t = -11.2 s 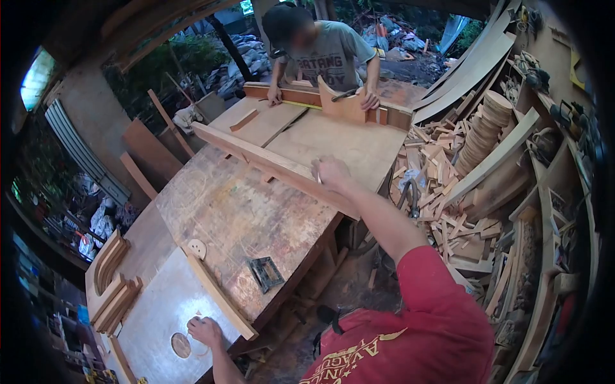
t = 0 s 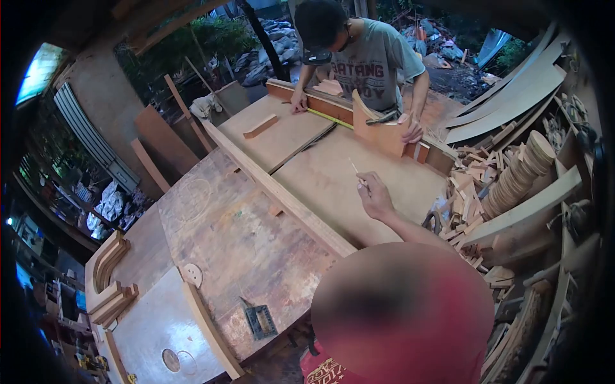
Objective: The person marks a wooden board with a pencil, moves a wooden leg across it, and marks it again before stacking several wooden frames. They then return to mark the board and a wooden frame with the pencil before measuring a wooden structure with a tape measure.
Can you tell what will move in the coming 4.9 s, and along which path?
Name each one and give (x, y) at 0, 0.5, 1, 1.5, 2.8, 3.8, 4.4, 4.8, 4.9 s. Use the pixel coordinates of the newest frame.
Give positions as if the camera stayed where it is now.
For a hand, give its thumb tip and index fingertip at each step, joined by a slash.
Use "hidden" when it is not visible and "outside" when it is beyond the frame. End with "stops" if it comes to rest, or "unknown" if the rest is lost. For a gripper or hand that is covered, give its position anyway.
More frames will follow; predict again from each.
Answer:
light-colored pencil: (358, 174) (297, 275) (302, 263) stops
left hand: (205, 383)/outside (187, 360)/(181, 360) (190, 356)/(187, 358) stops
right hand: (361, 191)/(359, 179) (304, 290)/(301, 281) (302, 286)/(302, 272) stops

